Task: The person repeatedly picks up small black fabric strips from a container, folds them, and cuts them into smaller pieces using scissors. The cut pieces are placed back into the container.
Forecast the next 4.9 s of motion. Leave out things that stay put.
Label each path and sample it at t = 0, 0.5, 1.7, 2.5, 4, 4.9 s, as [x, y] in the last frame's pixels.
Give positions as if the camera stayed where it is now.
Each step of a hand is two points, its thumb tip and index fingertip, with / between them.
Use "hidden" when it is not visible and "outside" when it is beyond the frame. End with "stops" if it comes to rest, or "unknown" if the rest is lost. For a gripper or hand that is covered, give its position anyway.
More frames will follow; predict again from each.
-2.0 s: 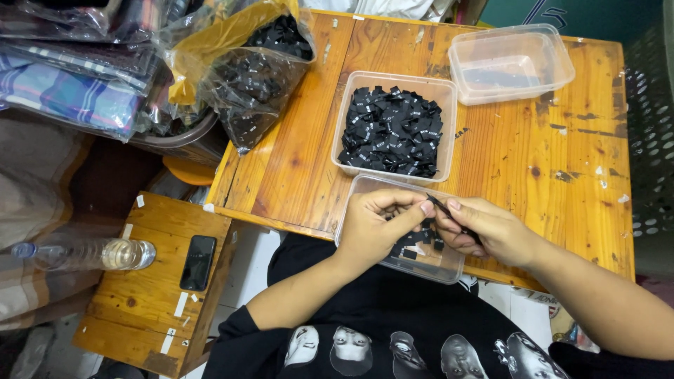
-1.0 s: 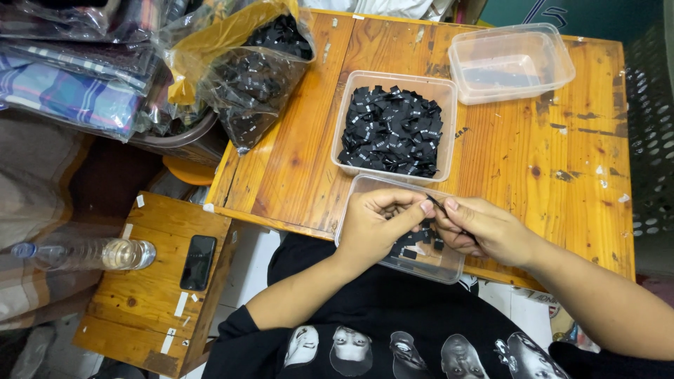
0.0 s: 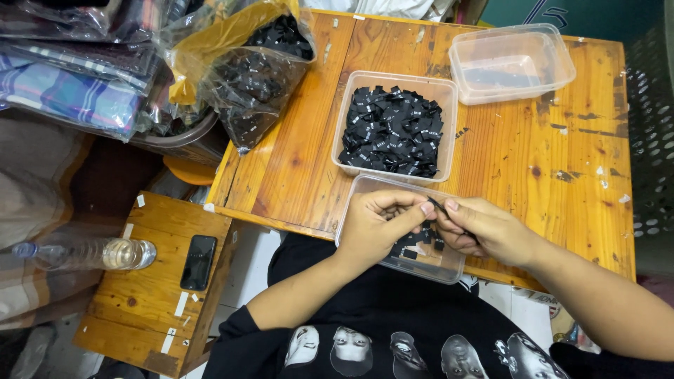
black thread snips: [453, 220] [452, 219] [482, 191] [479, 188] [480, 214] [481, 198]
left hand: [432, 207]/[432, 201] [431, 206]/[434, 201] [437, 210]/[442, 209] [430, 211]/[433, 205] [443, 221]/[449, 213] [441, 219]/[449, 216]
right hand: [446, 198]/[458, 233] [444, 198]/[456, 233] [449, 204]/[449, 198] [454, 197]/[450, 201] [444, 210]/[440, 209] [452, 202]/[445, 201]

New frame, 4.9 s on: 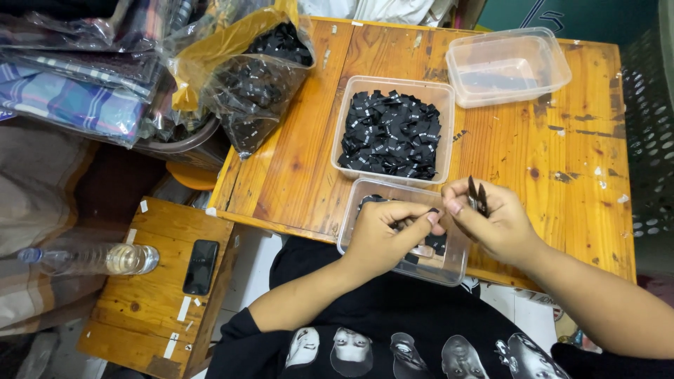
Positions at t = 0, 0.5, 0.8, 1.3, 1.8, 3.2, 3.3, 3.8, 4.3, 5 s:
black thread snips: [478, 199] [448, 206] [442, 209] [440, 209] [442, 211] [438, 210] stops
left hand: [439, 220]/[447, 217] [427, 211]/[436, 214] [432, 211]/[438, 216] [429, 209]/[436, 218] [427, 209]/[436, 214] [430, 210]/[438, 216] [430, 210]/[439, 214] [431, 211]/[437, 219] [431, 211]/[437, 223] [434, 214]/[436, 227]
right hand: [450, 204]/[443, 203] [452, 200]/[435, 219] [447, 201]/[432, 224] [450, 201]/[439, 228] [454, 196]/[442, 228] [446, 199]/[443, 230] stops

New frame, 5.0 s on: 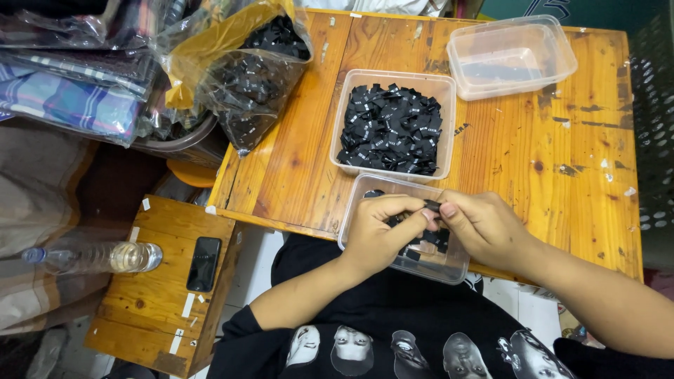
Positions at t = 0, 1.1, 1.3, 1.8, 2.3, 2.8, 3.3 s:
black thread snips: [436, 207] [476, 202] [475, 198] [472, 203] [479, 194] [490, 182] [489, 180]
left hand: [435, 211]/[437, 225] [445, 217]/[449, 221] [442, 215]/[446, 212] [402, 198]/[412, 203] [351, 128]/[355, 118] [381, 144]/[383, 131] [396, 108]/[376, 128]
right hand: [443, 200]/[447, 230] [439, 202]/[433, 201] [441, 195]/[435, 199] [432, 202]/[433, 201] [451, 185]/[442, 187] [457, 173]/[451, 176] [458, 174]/[451, 176]

